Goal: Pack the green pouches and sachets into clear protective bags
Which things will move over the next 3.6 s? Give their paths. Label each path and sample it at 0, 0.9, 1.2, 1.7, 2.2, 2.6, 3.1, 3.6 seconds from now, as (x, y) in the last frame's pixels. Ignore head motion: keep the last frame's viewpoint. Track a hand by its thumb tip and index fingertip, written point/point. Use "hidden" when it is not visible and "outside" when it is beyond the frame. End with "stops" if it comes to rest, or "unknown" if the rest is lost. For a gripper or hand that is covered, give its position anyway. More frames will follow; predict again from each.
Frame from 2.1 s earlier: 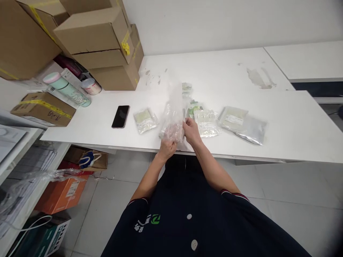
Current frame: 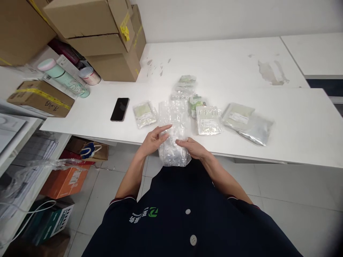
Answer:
clear plastic bag with pouch inside: (174, 136) (178, 136) (195, 134) (217, 116) (215, 81) (214, 86) (213, 86) (217, 78)
left hand: (169, 136)/(169, 125) (178, 150)/(180, 135) (191, 142)/(191, 142) (202, 113)/(205, 121) (215, 79)/(212, 75) (211, 92)/(208, 83) (192, 87)/(190, 90) (194, 71)/(192, 73)
right hand: (176, 140)/(172, 145) (192, 152)/(185, 155) (203, 146)/(197, 150) (220, 117)/(210, 115) (220, 82)/(213, 85) (224, 83)/(221, 83) (226, 98)/(226, 104) (234, 59)/(234, 66)

